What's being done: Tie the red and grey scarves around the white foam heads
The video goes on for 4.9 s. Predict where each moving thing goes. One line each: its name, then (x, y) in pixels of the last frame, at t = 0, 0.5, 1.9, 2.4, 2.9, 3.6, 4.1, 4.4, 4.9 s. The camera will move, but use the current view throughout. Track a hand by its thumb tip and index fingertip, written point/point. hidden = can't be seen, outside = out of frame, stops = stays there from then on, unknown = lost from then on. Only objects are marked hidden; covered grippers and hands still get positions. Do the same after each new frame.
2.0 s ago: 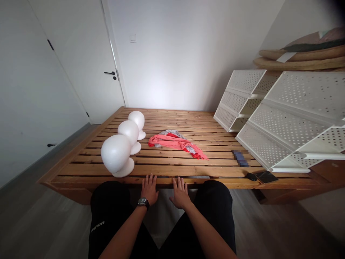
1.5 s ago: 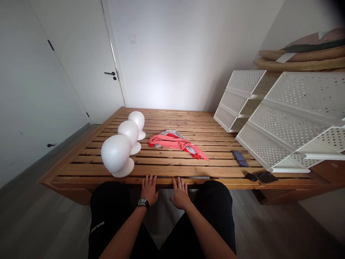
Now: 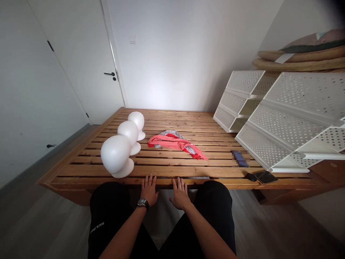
white foam head: (116, 155) (116, 155) hidden (152, 156) (166, 152) stops
coral red scarf: (174, 144) (174, 144) (174, 144) (174, 144) (174, 144) (174, 144) (174, 144) (181, 142) (189, 123)
right hand: (170, 199)/(174, 180) (170, 198)/(174, 180) (168, 222)/(165, 206) (168, 221)/(166, 209) (169, 220)/(167, 208) (170, 220)/(167, 208) (170, 215)/(167, 204) (169, 217)/(167, 204) (168, 217)/(168, 205)

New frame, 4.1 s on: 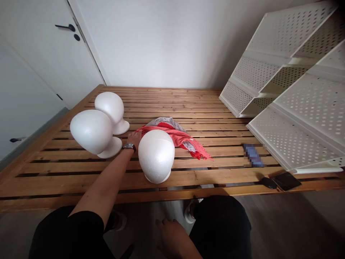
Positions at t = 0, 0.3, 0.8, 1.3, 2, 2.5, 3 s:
coral red scarf: (177, 137) (177, 137) (193, 112) (280, 114) hidden hidden hidden
left hand: (146, 139)/(141, 135) (147, 134)/(141, 134) (193, 97)/(188, 98) outside unknown

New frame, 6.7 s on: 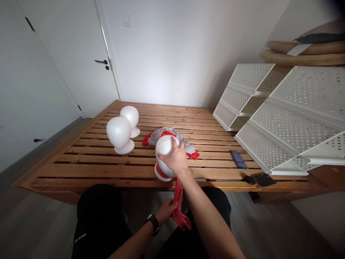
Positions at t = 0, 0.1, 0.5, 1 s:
white foam head: (167, 155) (176, 150) (216, 125) (210, 125)
coral red scarf: (178, 191) (185, 184) (223, 147) (216, 144)
right hand: (160, 154)/(173, 137) (171, 149)/(184, 131) (212, 120)/(226, 109) (207, 122)/(217, 114)

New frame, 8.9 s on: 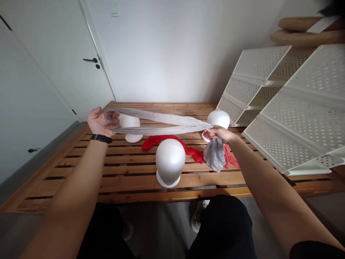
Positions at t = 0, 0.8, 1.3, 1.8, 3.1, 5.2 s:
grey scarf: (170, 124) (201, 168) (189, 186) (189, 189) (169, 192) (169, 213)
left hand: (99, 104)/(114, 113) (147, 176)/(153, 178) (171, 196)/(172, 193) (172, 193)/(170, 193) (151, 186)/(153, 183) (167, 256)/(173, 250)
right hand: (206, 130)/(211, 133) (187, 172)/(188, 174) (175, 191)/(174, 186) (174, 195)/(172, 192) (182, 190)/(182, 187) unknown

